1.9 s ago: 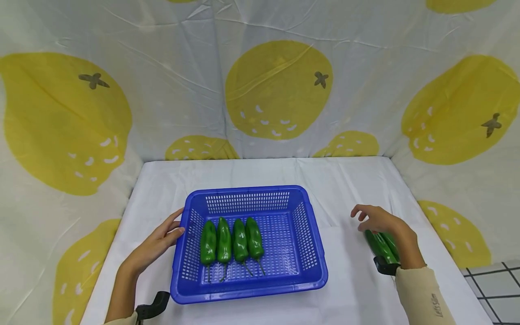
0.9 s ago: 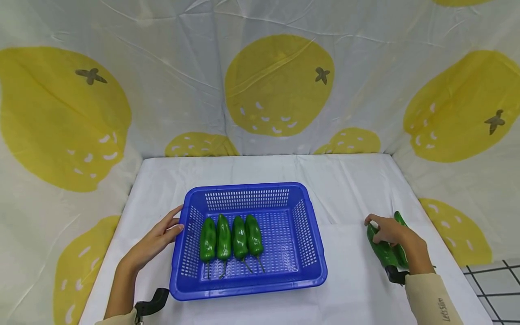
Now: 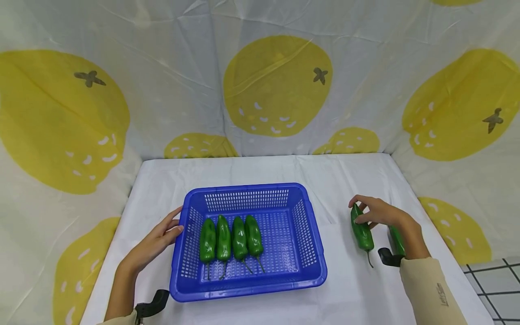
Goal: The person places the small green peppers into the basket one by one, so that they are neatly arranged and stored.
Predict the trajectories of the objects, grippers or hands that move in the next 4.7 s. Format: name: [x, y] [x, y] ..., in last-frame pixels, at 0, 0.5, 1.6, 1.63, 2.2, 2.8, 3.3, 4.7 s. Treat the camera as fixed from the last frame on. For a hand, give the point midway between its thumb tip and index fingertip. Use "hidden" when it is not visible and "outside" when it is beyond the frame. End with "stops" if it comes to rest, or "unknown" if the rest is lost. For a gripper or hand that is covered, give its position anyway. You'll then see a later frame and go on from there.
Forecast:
small green pepper: [362, 229] [339, 214] [287, 214] [286, 215] [272, 227] [267, 235] stops
right hand: [348, 215] [326, 200] [272, 201] [270, 202] [256, 217] [254, 224] [251, 222] [339, 201]

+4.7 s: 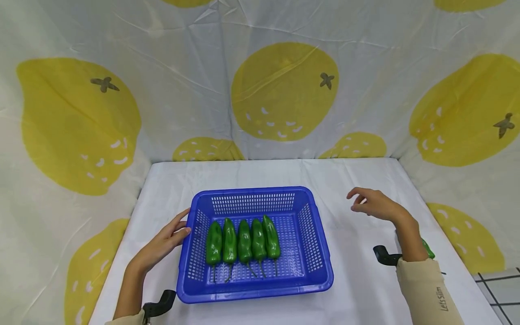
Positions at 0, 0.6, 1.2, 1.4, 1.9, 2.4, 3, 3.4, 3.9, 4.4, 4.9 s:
small green pepper: [409, 253] [409, 253] [410, 255] [410, 256] [402, 249] [388, 239] [361, 223] [341, 217] [326, 212] [311, 211] [293, 219]
right hand: [345, 205] [395, 231] [391, 239] [392, 239] [387, 232] [374, 223] [346, 205] [327, 201] [311, 195] [296, 194] [278, 203]

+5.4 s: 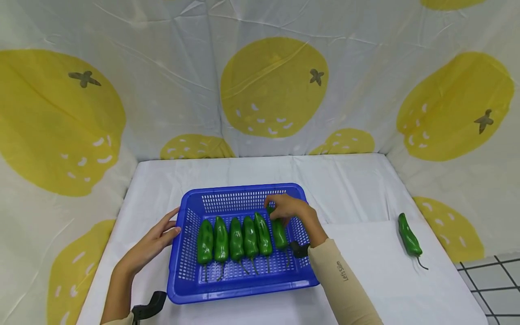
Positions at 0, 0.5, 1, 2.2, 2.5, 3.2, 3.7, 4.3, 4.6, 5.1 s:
small green pepper: [409, 237] [409, 237] [409, 237] [409, 237] [409, 237] [406, 235] [406, 236] [398, 229] [391, 221] [371, 205]
right hand: [263, 214] [260, 221] [265, 214] [349, 191] [382, 207] [395, 218] [397, 219] [389, 210] [383, 202] [361, 187]

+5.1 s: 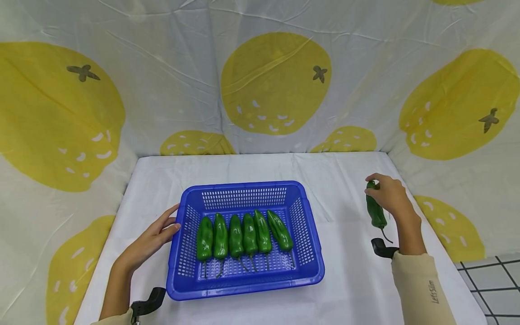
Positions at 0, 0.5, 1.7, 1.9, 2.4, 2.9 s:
small green pepper: [375, 206] [349, 196] [290, 214] [290, 220] [287, 224] [286, 227]
right hand: [363, 186] [335, 177] [270, 198] [268, 203] [270, 204] [271, 208]

